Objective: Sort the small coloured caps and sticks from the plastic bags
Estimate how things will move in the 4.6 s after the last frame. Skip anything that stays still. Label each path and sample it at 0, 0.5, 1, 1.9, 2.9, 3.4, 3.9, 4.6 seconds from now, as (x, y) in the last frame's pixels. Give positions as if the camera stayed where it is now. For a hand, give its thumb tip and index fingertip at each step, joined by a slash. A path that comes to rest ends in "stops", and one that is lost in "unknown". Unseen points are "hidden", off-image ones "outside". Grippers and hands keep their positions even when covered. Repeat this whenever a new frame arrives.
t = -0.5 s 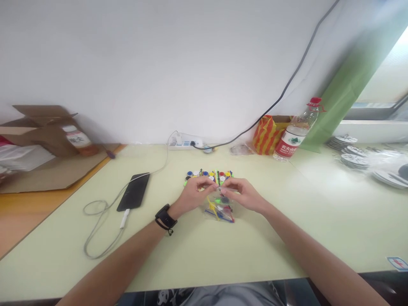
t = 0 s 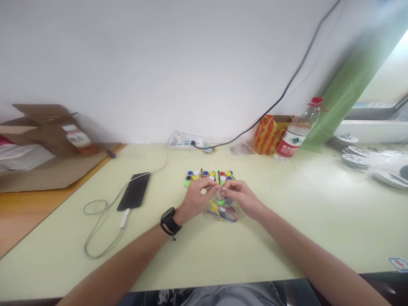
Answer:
left hand: (219, 187)/(219, 190) (221, 194)/(219, 193) (214, 198)/(210, 201) (220, 197)/(210, 202) (220, 194)/(210, 186) (212, 193)/(208, 186) (215, 188)/(215, 187) (219, 191)/(218, 185)
right hand: (220, 192)/(225, 196) (221, 194)/(221, 193) (225, 188)/(225, 192) (223, 191)/(223, 194) (221, 190)/(221, 193) (222, 189)/(223, 192) (225, 189)/(223, 186) (224, 191)/(222, 193)

